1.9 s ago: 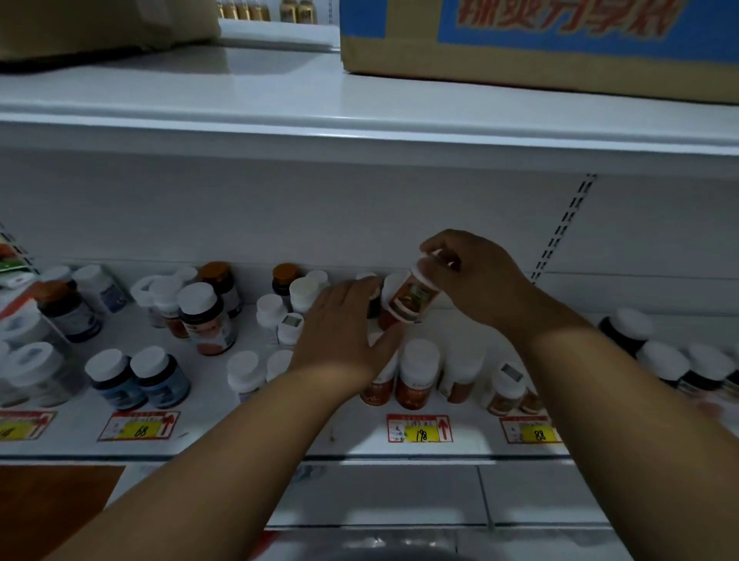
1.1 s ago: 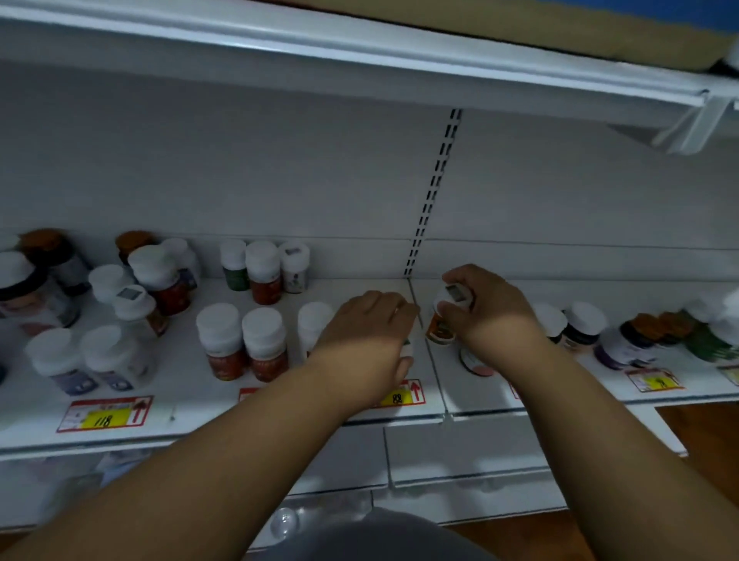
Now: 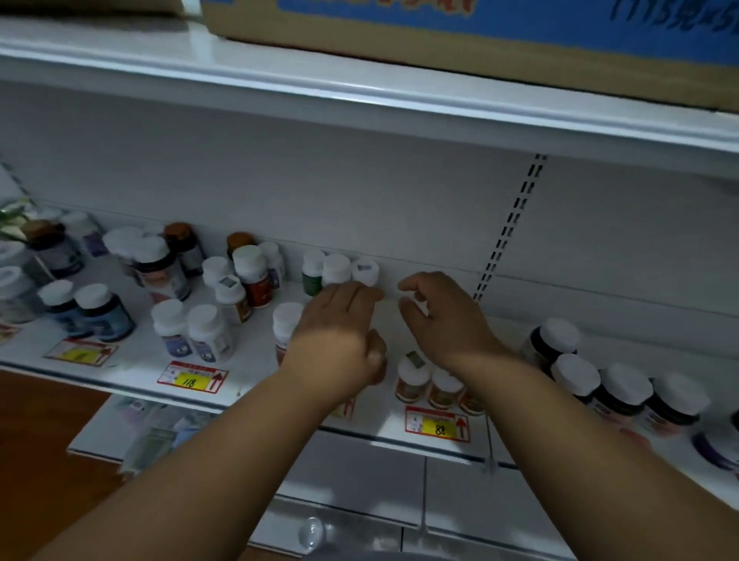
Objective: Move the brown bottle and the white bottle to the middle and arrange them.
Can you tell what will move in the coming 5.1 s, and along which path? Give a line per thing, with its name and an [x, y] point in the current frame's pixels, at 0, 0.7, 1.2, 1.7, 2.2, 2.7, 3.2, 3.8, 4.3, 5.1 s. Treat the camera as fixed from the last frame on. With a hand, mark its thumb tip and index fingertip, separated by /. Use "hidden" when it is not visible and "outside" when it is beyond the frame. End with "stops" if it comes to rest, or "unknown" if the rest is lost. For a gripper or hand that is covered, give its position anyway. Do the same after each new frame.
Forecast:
white-capped bottle with red label: [336, 272] [324, 285] [300, 293] hidden hidden hidden [287, 286] [287, 286] hidden hidden
white bottle with white printed label: [365, 275] [365, 275] [365, 275] [365, 275] [365, 275] [360, 280] [345, 256] [388, 299] outside outside
left hand: [365, 342]/[371, 304] [288, 335]/[295, 287] [289, 340]/[293, 300] [327, 353]/[341, 299] [332, 349]/[329, 309] [339, 339]/[336, 288] [315, 279]/[306, 249] [358, 323]/[367, 271] outside outside
right hand: [402, 299]/[398, 284] [321, 283]/[329, 262] [302, 284]/[308, 280] [353, 364]/[352, 328] [344, 356]/[353, 326] [355, 275]/[364, 257] [347, 238]/[356, 235] [397, 271]/[403, 270] outside outside

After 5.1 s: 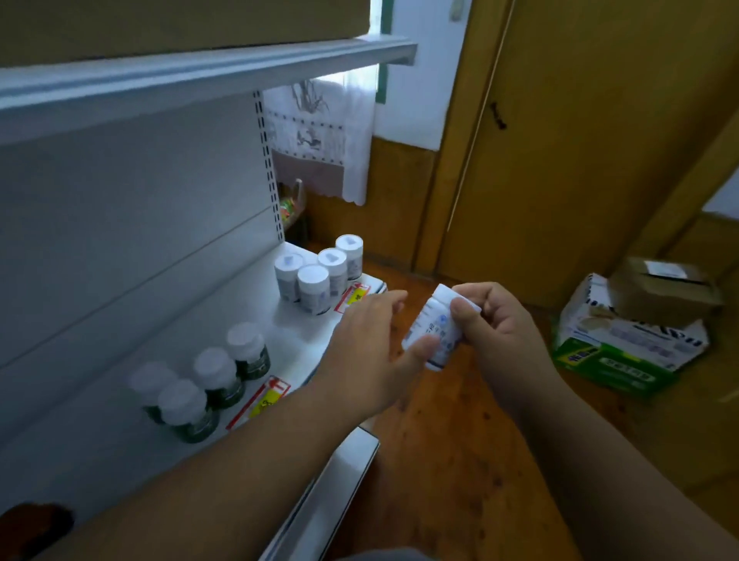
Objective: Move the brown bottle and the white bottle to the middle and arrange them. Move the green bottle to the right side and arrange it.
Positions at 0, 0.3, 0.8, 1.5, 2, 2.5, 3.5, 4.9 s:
white bottle with white printed label: [440, 327] [402, 229] [312, 237] [308, 251] stops
left hand: [437, 332]/[407, 290] [373, 262]/[353, 242] [344, 250]/[287, 237] [353, 253]/[306, 228] [349, 257]/[299, 233] [358, 251]/[314, 249] unknown
right hand: [456, 300]/[454, 294] [399, 219]/[402, 207] [315, 239]/[307, 227] [324, 234]/[321, 242] [314, 237]/[312, 246] [322, 222]/[307, 215] unknown

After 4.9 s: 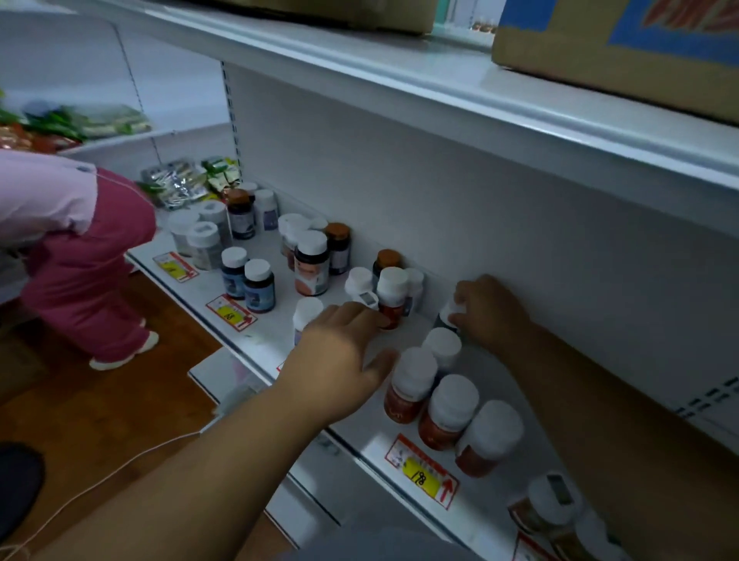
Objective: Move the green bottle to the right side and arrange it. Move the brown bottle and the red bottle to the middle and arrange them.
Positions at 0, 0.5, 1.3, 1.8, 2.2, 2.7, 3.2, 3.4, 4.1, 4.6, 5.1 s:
white-capped bottle with green label: [450, 316] [471, 285] outside hidden hidden hidden hidden outside outside outside hidden
left hand: [392, 356]/[385, 325] [366, 311]/[375, 280] outside unknown
right hand: [452, 315]/[463, 301] [487, 279]/[498, 267] outside unknown

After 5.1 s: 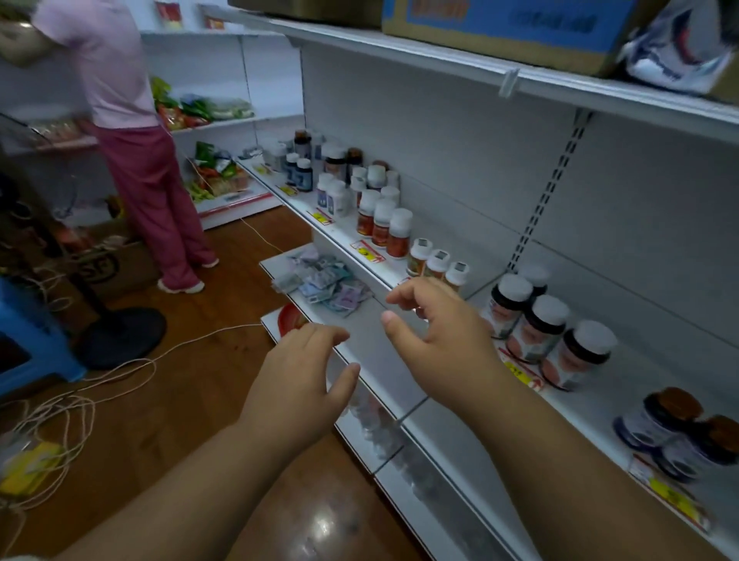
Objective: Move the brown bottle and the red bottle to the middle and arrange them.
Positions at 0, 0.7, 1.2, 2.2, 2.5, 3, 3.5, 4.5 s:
small white bottle with orange-brown label: [358, 189] [358, 189] [358, 189] [354, 152] [320, 141] [288, 157] [292, 188] [404, 231]
left hand: [359, 362]/[350, 334] [288, 209]/[285, 198] [297, 174]/[301, 165] [326, 152]/[330, 142] [310, 146]/[320, 150] [270, 149]/[295, 155] [273, 183]/[303, 184] [379, 240]/[404, 231]
right hand: [386, 315]/[386, 305] [295, 183]/[298, 179] [334, 156]/[334, 151] [356, 134]/[361, 137] [321, 124]/[320, 120] [289, 143]/[296, 141] [297, 177]/[302, 169] [413, 221]/[415, 216]

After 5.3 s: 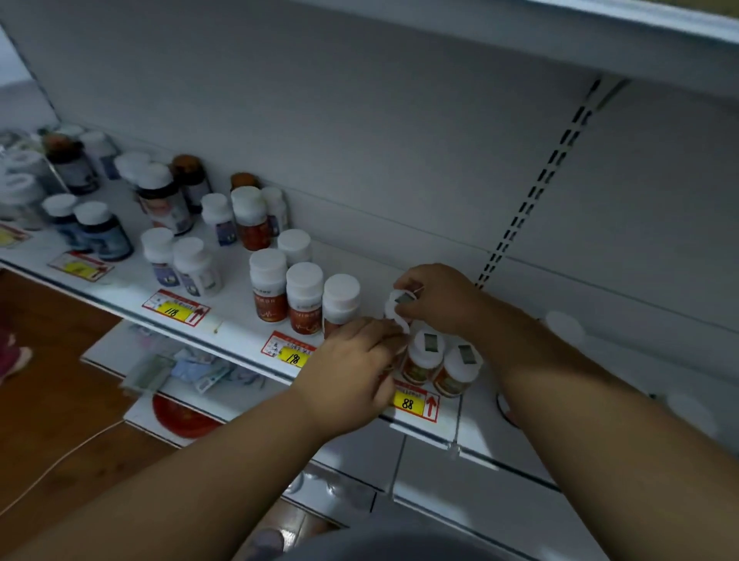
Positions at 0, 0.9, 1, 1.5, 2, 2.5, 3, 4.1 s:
small white bottle with orange-brown label: [401, 309] hidden hidden hidden [367, 306] [367, 306] hidden hidden
white-capped bottle with red label: [252, 217] [253, 217] [258, 223] [233, 195] [295, 217] [350, 249] [347, 262] hidden
left hand: [387, 378]/[399, 344] [181, 227]/[193, 213] [163, 222]/[176, 209] [175, 214]/[181, 170] [239, 223]/[245, 200] [299, 290]/[313, 213] [310, 293]/[314, 225] [159, 228]/[173, 204]
right hand: [397, 309]/[394, 284] [230, 203]/[237, 178] [232, 207]/[236, 185] [194, 134]/[227, 140] [256, 156]/[274, 138] [323, 229]/[339, 205] [313, 248]/[328, 239] [211, 211]/[218, 192]

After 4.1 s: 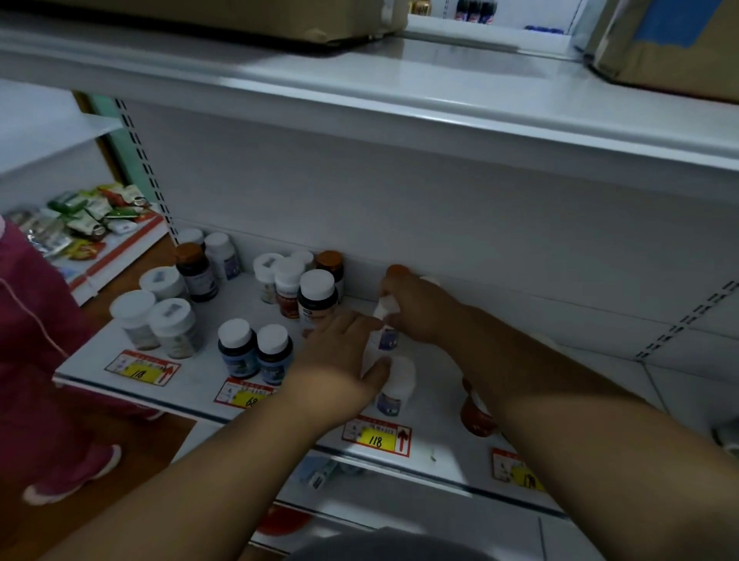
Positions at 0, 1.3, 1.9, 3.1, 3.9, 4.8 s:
small white bottle with blue label: [388, 324] [425, 392] [425, 392] [425, 392] hidden hidden
small white bottle with blue label: [431, 283] [421, 300] [404, 318] [355, 337] [355, 337] hidden
dark bottle with orange-brown cap: [397, 275] [397, 275] [397, 275] [391, 294] [476, 344] hidden
left hand: [387, 360]/[378, 325] [407, 379]/[395, 328] [343, 398]/[356, 373] [340, 370]/[347, 345] [475, 365]/[487, 364] unknown
right hand: [386, 317]/[384, 293] [423, 293]/[431, 271] [405, 309]/[413, 293] [389, 288]/[403, 275] [494, 297]/[486, 288] unknown

